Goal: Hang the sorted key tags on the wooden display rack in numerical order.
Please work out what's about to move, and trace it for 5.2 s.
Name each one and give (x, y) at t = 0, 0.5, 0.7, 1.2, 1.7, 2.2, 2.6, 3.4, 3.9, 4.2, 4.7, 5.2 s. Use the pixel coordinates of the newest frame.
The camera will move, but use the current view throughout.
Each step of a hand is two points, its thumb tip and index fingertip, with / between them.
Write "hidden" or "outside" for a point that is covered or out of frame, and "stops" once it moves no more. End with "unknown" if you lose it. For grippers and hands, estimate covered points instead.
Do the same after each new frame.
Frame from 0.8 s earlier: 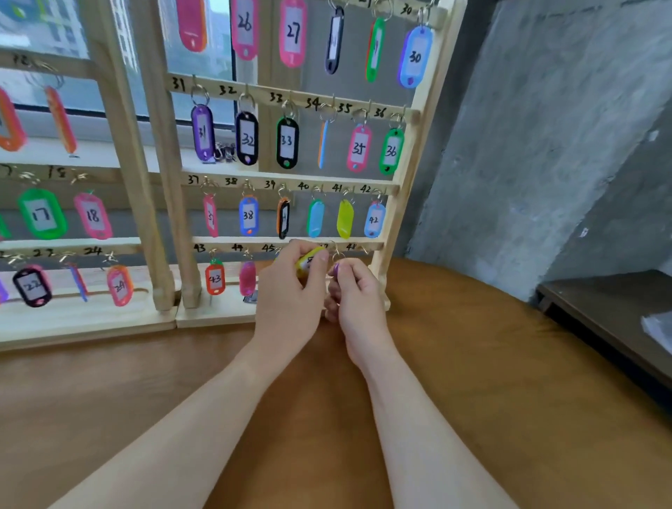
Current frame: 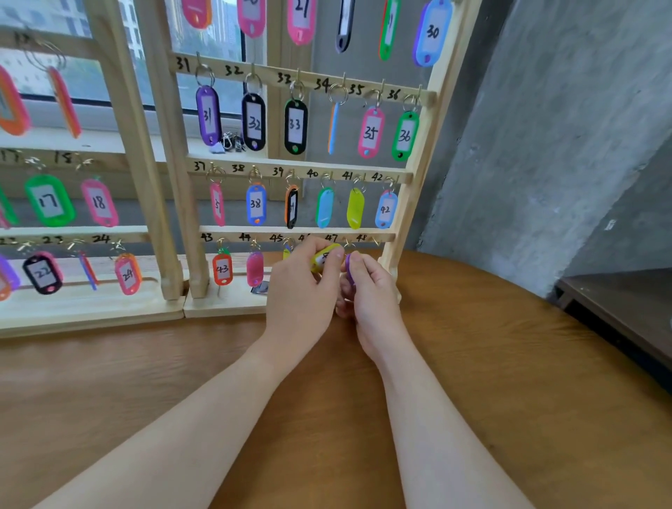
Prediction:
yellow key tag: (326, 257) (326, 249) (327, 250) (329, 268) (344, 265) stops
yellow key tag: hidden hidden hidden hidden hidden outside outside outside outside (415, 473) (373, 389) (348, 337)
yellow key tag: hidden hidden hidden hidden hidden hidden hidden outside outside (562, 458) (404, 286) (395, 273)
left hand: (337, 247)/(339, 255) (342, 240)/(348, 248) (340, 242)/(347, 249) (332, 263)/(334, 298) (335, 317)/(332, 348) outside outside outside outside (444, 429)/(444, 452) (360, 297)/(363, 313) (348, 304)/(353, 320)
right hand: (351, 254)/(334, 271) (375, 254)/(360, 268) (385, 259)/(367, 273) (381, 261)/(364, 273) (398, 301)/(398, 321) outside outside outside outside (549, 458)/(545, 486) (411, 270)/(394, 294) (393, 248)/(384, 267)

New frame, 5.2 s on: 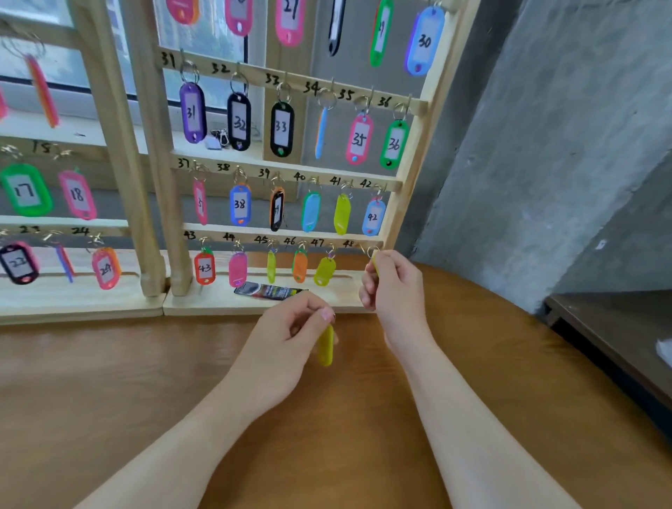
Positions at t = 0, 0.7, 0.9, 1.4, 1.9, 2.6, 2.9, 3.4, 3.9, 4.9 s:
yellow key tag: (327, 344) (331, 309) (342, 298) (368, 271) (358, 270) stops
yellow key tag: (378, 282) (371, 266) (370, 273) hidden hidden hidden hidden hidden hidden hidden
small black glue tube: (268, 292) (268, 292) (268, 292) (268, 292) (268, 292) (268, 292) (268, 292) (268, 292) (247, 297) (511, 359)
left hand: (328, 311)/(332, 328) (340, 276)/(340, 293) (354, 260)/(364, 270) (364, 243)/(370, 251) (356, 252)/(361, 257) (226, 379)/(244, 341) (144, 412)/(163, 340) (137, 423)/(161, 339) (147, 408)/(157, 339) (146, 408)/(159, 340)
right hand: (379, 256)/(369, 275) (372, 260)/(378, 293) (377, 268)/(384, 294) (379, 272)/(376, 285) (381, 273)/(377, 285) (357, 286)/(363, 304) (267, 337)/(278, 344) (236, 341)/(254, 284) (251, 325)/(251, 290) (476, 374)/(528, 355)

